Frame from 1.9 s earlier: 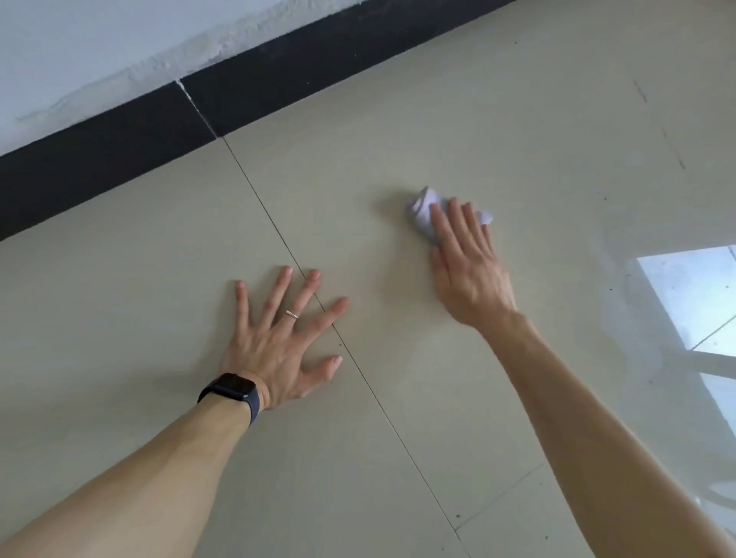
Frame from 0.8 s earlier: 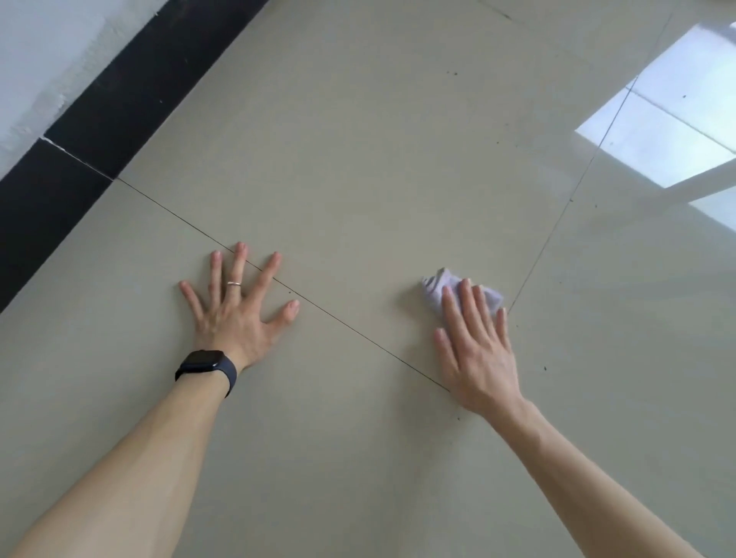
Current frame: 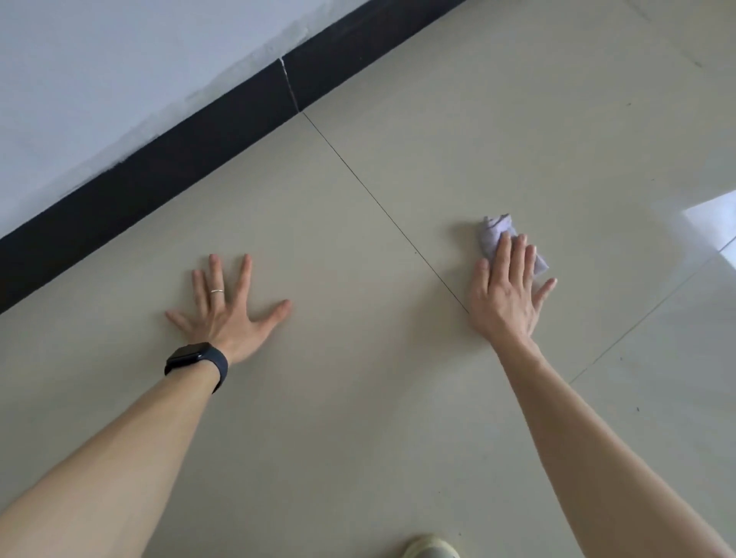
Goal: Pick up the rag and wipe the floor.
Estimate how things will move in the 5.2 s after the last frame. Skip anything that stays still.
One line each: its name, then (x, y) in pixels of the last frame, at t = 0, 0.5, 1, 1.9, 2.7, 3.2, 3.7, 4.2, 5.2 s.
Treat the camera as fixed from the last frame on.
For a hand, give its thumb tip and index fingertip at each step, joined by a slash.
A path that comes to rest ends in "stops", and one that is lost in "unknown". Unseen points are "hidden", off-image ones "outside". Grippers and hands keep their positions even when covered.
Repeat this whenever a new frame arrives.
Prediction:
small pale lavender rag: (509, 245) (443, 197) (368, 128) (375, 118) (286, 382) (328, 424) (322, 469) (302, 319) (213, 310)
left hand: (288, 302)/(247, 258) (285, 300)/(243, 255) (274, 299)/(245, 258) (273, 298)/(246, 258) (273, 298)/(249, 259) (262, 364)/(259, 316) (263, 364)/(259, 316) (191, 362)/(198, 319) (81, 374)/(71, 327)
right hand: (486, 262)/(510, 236) (425, 219)/(447, 191) (348, 150)/(369, 121) (369, 140)/(375, 108) (316, 410)/(284, 378) (352, 474)/(322, 417) (347, 521)/(323, 465) (307, 361)/(306, 310) (200, 338)/(218, 301)

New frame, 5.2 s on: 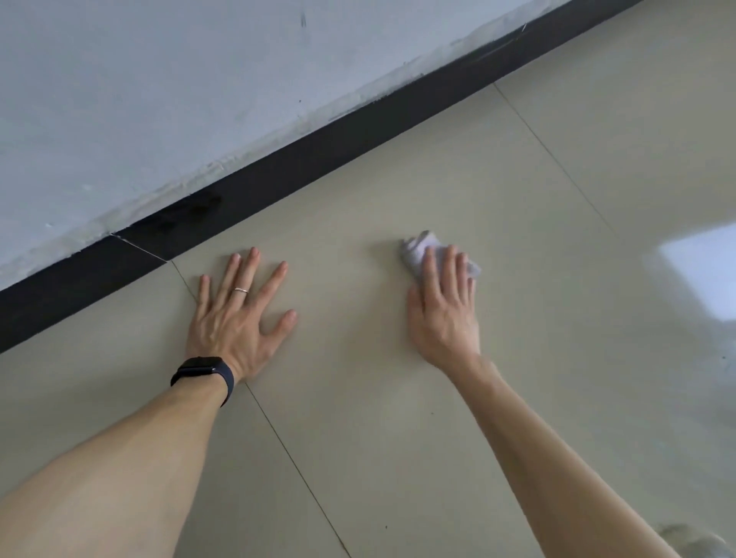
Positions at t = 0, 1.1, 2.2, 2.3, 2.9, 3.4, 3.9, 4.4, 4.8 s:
small pale lavender rag: (435, 258) (396, 151) (403, 424) (378, 462) (442, 540) outside (218, 489) (206, 381) (242, 237)
left hand: (289, 314)/(279, 264) (288, 314)/(280, 264) (290, 315)/(281, 267) (288, 315)/(281, 269) (327, 403)/(327, 351) (263, 419)/(261, 363) (120, 404)/(87, 355) stops
right hand: (419, 285)/(436, 251) (379, 176)/(395, 152) (400, 458)/(405, 422) (395, 494)/(385, 457) outside/(445, 530) outside/(302, 557) (251, 500)/(218, 476) (247, 388)/(204, 362) (219, 277)/(244, 237)

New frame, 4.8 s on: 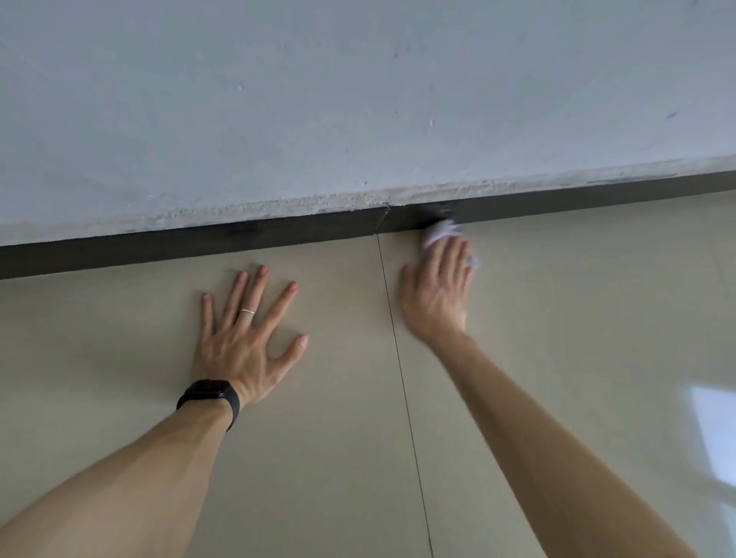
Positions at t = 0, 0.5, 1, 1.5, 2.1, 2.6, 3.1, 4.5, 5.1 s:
small pale lavender rag: (447, 244) (334, 302) (350, 477) outside outside outside (370, 487) (238, 353) (265, 555)
left hand: (299, 337)/(288, 284) (298, 339)/(288, 284) (299, 338)/(288, 284) (298, 343)/(287, 291) (350, 471)/(363, 414) (348, 469)/(362, 416) (221, 413)/(217, 355) (182, 394)/(171, 340) (187, 397)/(175, 343)
right hand: (414, 268)/(443, 242) (353, 328)/(345, 290) (376, 503)/(354, 462) outside outside outside (381, 514)/(384, 474) (267, 364)/(241, 326) outside/(269, 521)

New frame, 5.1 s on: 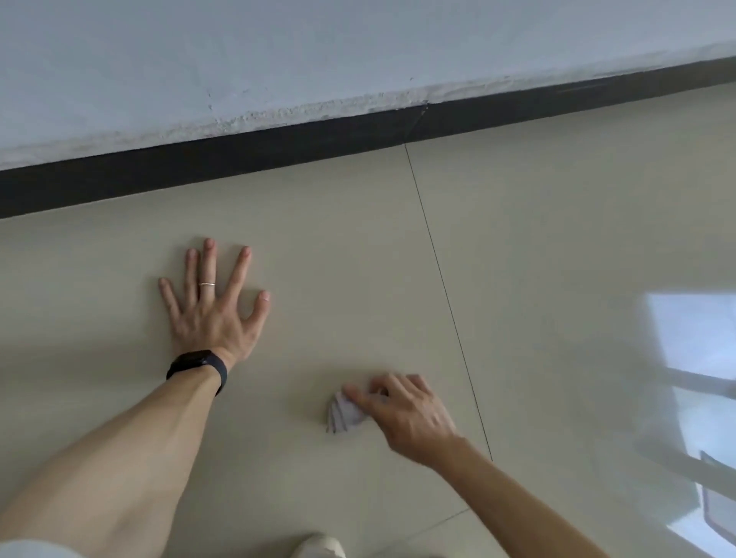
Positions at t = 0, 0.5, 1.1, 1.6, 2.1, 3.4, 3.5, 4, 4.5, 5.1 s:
small pale lavender rag: (351, 408) (336, 384) (320, 553) (288, 468) (261, 310) (84, 259) (101, 301) (164, 427) (247, 444) (289, 523)
left hand: (262, 296)/(243, 252) (277, 327)/(251, 278) (283, 460)/(249, 401) (268, 474)/(239, 409) (139, 403)/(77, 365) (130, 404)/(54, 361) (129, 406)/(53, 361) (133, 407)/(65, 359) (123, 453)/(89, 389) (108, 500)/(87, 450)
right hand: (378, 410)/(350, 383) (372, 396)/(338, 363) (347, 551)/(316, 531) (312, 468)/(293, 451) (278, 327)/(267, 297) (103, 267)/(87, 237) (118, 297)/(99, 278) (198, 444)/(162, 423) (260, 469)/(262, 436) outside/(304, 521)

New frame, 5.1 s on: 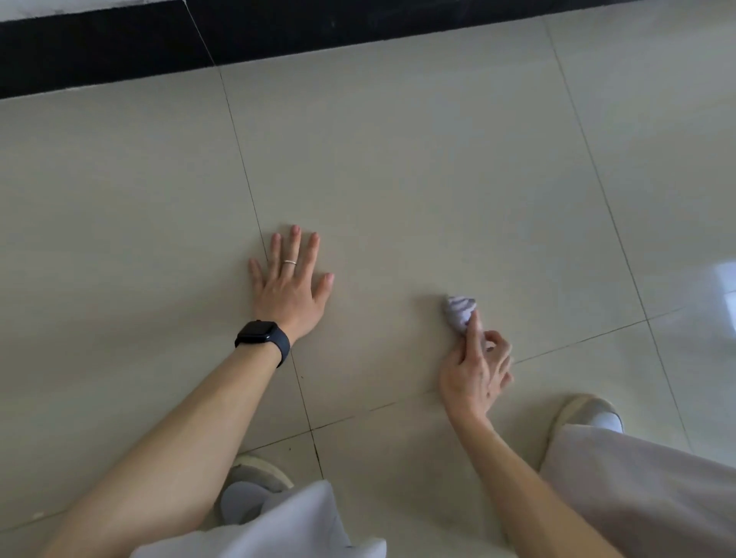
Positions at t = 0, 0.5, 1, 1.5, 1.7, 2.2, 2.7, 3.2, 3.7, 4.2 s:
small pale lavender rag: (462, 316) (382, 282) (317, 249) (322, 194) (233, 291) (206, 209) (113, 138) (239, 318) (215, 185) (211, 224)
left hand: (327, 273)/(310, 234) (248, 335)/(228, 296) (228, 344)/(213, 308) (169, 272)/(145, 236) (142, 239)/(115, 207) (140, 234)/(104, 201) (143, 238)/(108, 203) (143, 240)/(111, 206) (145, 234)/(109, 201) (125, 358)/(96, 316)
right hand: (465, 346)/(477, 313) (391, 311)/(395, 274) (335, 267)/(329, 236) (326, 220)/(331, 189) (261, 283)/(227, 269) (228, 202)/(206, 187) (136, 141)/(120, 131) (277, 308)/(231, 297) (235, 186)/(220, 168) (229, 243)/(218, 218)

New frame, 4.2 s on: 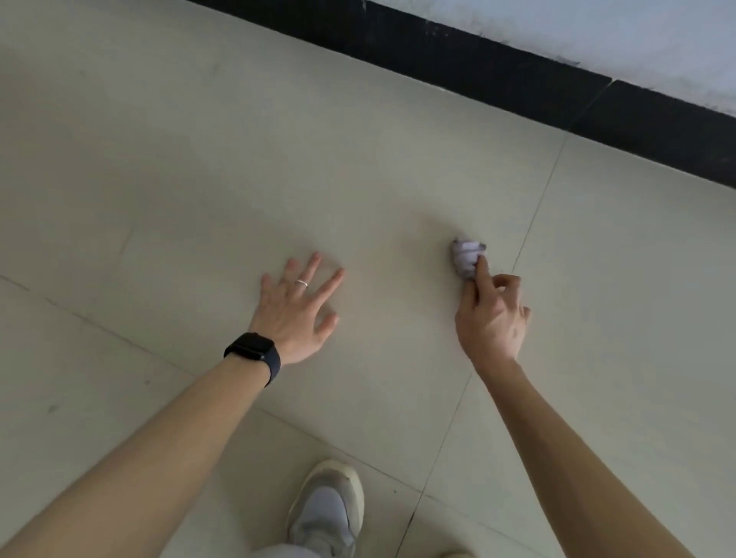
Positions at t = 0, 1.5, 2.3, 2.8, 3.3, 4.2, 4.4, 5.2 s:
small pale lavender rag: (469, 261) (385, 155) (496, 127) (407, 268) (291, 352) (241, 259) (244, 236) (309, 149)
left hand: (334, 316)/(338, 270) (360, 233)/(338, 180) (358, 231)/(337, 180) (355, 236)/(341, 186) (359, 242)/(345, 190) (272, 197)/(293, 168) (217, 207)/(231, 173) (218, 137)/(221, 99)
right hand: (471, 287)/(477, 260) (405, 172)/(398, 137) (501, 144)/(511, 122) (426, 291)/(425, 255) (310, 373)/(310, 336) (256, 284)/(256, 248) (269, 246)/(255, 216) (308, 169)/(320, 144)

